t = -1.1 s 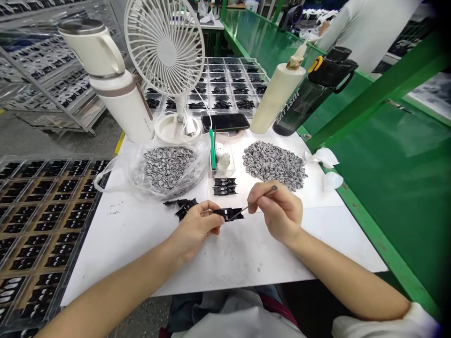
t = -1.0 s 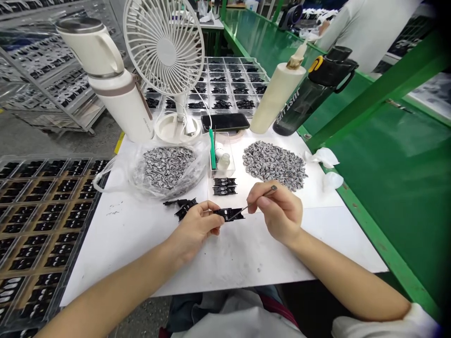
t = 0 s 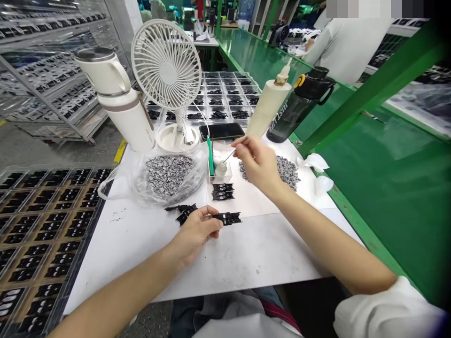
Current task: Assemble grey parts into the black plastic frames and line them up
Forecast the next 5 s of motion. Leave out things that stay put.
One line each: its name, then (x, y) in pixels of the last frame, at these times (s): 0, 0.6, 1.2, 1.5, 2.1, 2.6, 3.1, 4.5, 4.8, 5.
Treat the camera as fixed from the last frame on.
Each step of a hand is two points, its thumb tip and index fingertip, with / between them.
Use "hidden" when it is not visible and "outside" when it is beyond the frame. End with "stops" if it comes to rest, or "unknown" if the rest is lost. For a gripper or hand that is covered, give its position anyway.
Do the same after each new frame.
thin metal pick tool: (234, 150) (226, 159) stops
small white squeeze bottle with long nozzle: (323, 185) (333, 179) (339, 176) stops
black plastic frame: (227, 219) (228, 220) (233, 221) (238, 220) (247, 238) (234, 219) (231, 212) (230, 219) stops
left hand: (223, 223)/(217, 215) (224, 223)/(218, 218) (229, 226)/(223, 219) (235, 229)/(229, 221) (236, 244)/(246, 248) (226, 232)/(233, 232) (223, 225)/(232, 227) (224, 219)/(218, 215) (226, 220)/(222, 214) (226, 219)/(223, 212)
right hand: (237, 147)/(231, 146) (327, 198)/(314, 192) (336, 181)/(347, 165) (354, 187)/(382, 171) (177, 174)/(173, 177) (206, 180)/(200, 181) (245, 201)/(244, 196) (235, 220)/(229, 214) (233, 215)/(228, 216) (234, 213)/(228, 215)

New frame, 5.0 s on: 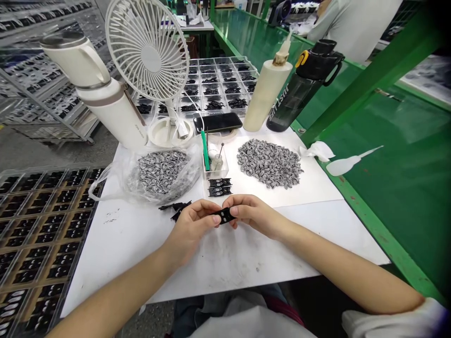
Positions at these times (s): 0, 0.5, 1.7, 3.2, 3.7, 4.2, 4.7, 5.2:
small white squeeze bottle with long nozzle: (343, 165) (343, 165) (343, 165) (343, 165) (342, 172) (275, 218) (271, 220) (269, 220)
right hand: (229, 211)/(224, 213) (230, 216)/(226, 216) (226, 218)/(221, 215) (365, 172)/(365, 155) (316, 170)/(316, 158) (257, 217)/(247, 216) (251, 218)/(243, 218) (250, 218)/(243, 218)

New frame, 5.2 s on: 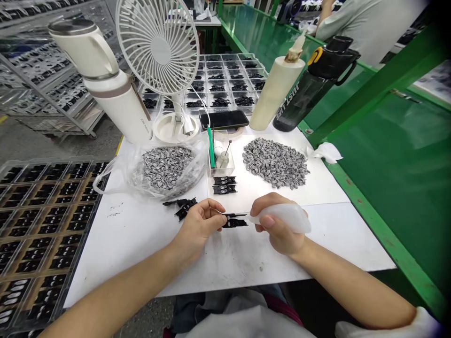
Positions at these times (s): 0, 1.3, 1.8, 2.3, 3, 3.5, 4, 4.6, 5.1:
thin metal pick tool: (227, 151) (227, 151) (227, 151) (227, 151) (224, 149) (255, 200) (253, 202) (234, 143) (224, 151)
small white squeeze bottle with long nozzle: (282, 219) (282, 222) (377, 168) (356, 166) stops
right hand: (260, 216)/(252, 217) (257, 217)/(252, 221) (339, 167)/(372, 145) (358, 171)/(350, 164) (224, 146)/(221, 149) (268, 195)/(259, 195) (261, 196)/(252, 198) (241, 133)/(234, 133) (245, 208)/(248, 211)

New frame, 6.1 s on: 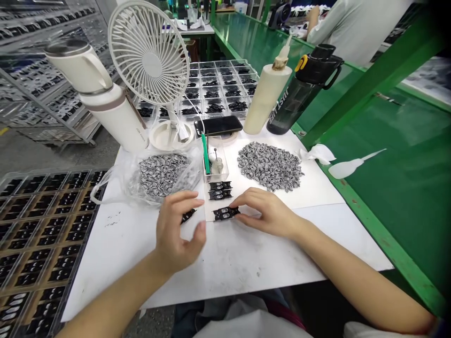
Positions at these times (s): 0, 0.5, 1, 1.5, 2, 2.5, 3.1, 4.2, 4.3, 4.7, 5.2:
black plastic frame: (225, 214) (220, 205) stops
black plastic frame: (187, 215) (185, 213) (217, 232) (228, 235) (230, 233) (224, 218) (225, 221) (234, 240) (236, 240) (239, 237) (234, 239)
left hand: (201, 220)/(203, 204) (185, 215)/(180, 209) (220, 242)/(228, 226) (234, 240)/(234, 220) (234, 235)/(230, 214) (231, 235)/(223, 202) (229, 238)/(227, 204) (236, 264)/(219, 194) (234, 263)/(223, 196) (217, 249)/(231, 255) (221, 247)/(229, 241)
right hand: (239, 216)/(232, 207) (231, 209)/(226, 202) (264, 170)/(257, 168) (247, 174)/(246, 172) (261, 166)/(258, 164) (239, 206)/(231, 204) (229, 223)/(228, 224) (245, 234)/(227, 225) (248, 236)/(232, 229) (250, 237)/(237, 229) (247, 240)/(236, 232)

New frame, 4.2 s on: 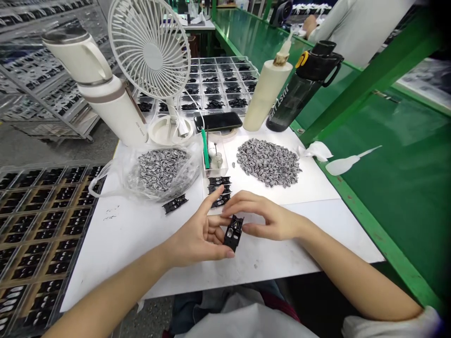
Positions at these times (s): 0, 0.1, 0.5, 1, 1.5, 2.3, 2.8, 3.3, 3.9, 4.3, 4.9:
black plastic frame: (233, 233) (236, 232) (239, 230) (233, 232) (228, 214) (229, 214) (230, 214) (229, 213) (230, 217) (228, 221) (228, 215)
left hand: (235, 253)/(219, 187) (233, 252)/(223, 189) (216, 241)/(230, 246) (221, 238)/(229, 232) (222, 217)/(221, 211) (224, 217)/(225, 209) (224, 216)/(223, 207) (221, 214)/(220, 205) (226, 219)/(225, 210) (227, 226)/(225, 214) (224, 218)/(225, 209)
right hand: (244, 226)/(226, 217) (247, 228)/(232, 221) (249, 228)/(237, 220) (246, 231)/(236, 223) (237, 207)/(231, 204) (241, 211)/(233, 206) (241, 210)/(234, 205) (241, 218)/(233, 205) (236, 221)/(234, 209) (236, 223)/(232, 213) (233, 217)/(231, 207)

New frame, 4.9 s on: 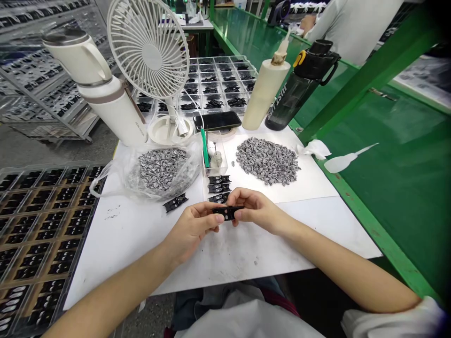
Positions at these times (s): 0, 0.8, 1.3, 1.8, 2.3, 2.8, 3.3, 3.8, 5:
small white squeeze bottle with long nozzle: (341, 162) (341, 162) (340, 162) (316, 183) (273, 220) (272, 221) (271, 221) (271, 222) (367, 185)
right hand: (233, 214)/(231, 205) (240, 216)/(234, 203) (329, 166)/(337, 152) unknown

